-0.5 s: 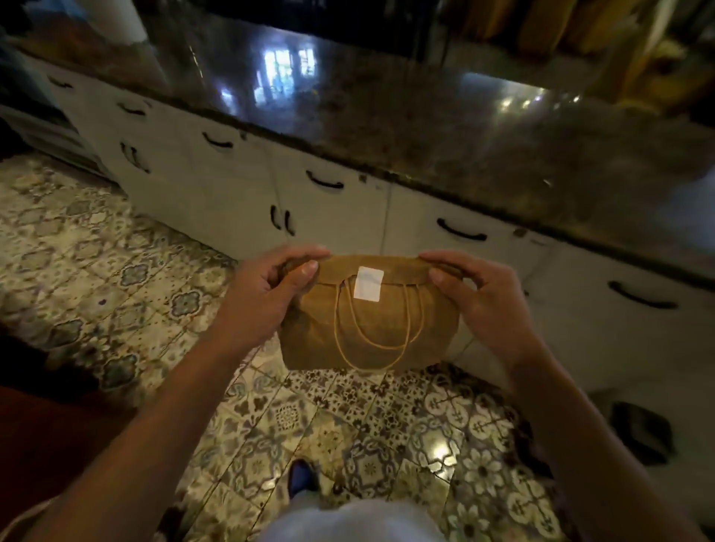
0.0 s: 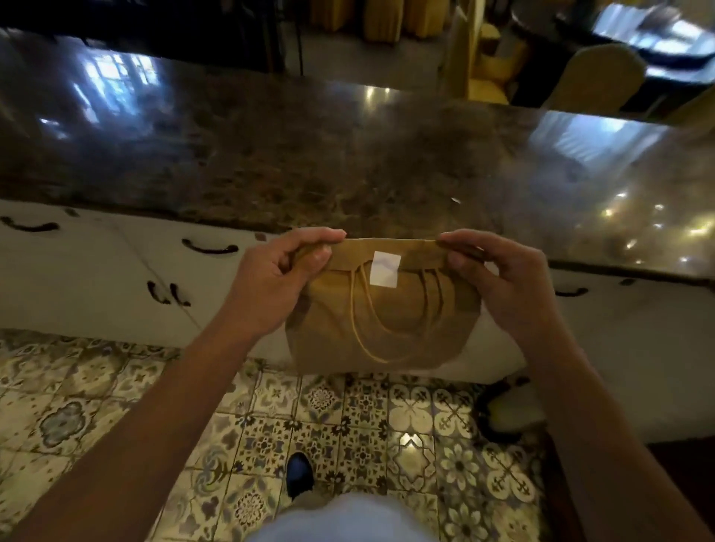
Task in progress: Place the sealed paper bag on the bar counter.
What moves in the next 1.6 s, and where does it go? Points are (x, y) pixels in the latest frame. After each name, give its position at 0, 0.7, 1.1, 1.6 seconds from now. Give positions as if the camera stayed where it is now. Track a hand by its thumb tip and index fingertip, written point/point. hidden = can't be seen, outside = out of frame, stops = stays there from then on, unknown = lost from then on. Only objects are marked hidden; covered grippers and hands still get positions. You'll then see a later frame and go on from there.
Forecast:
sealed brown paper bag: (383, 305) (441, 115) (450, 87) (442, 96)
left hand: (323, 247)/(341, 230) (409, 62)/(414, 47) (423, 47)/(431, 30) (415, 60)/(422, 44)
right hand: (451, 258)/(445, 237) (497, 79)/(494, 63) (495, 54)/(490, 43) (481, 63)/(478, 48)

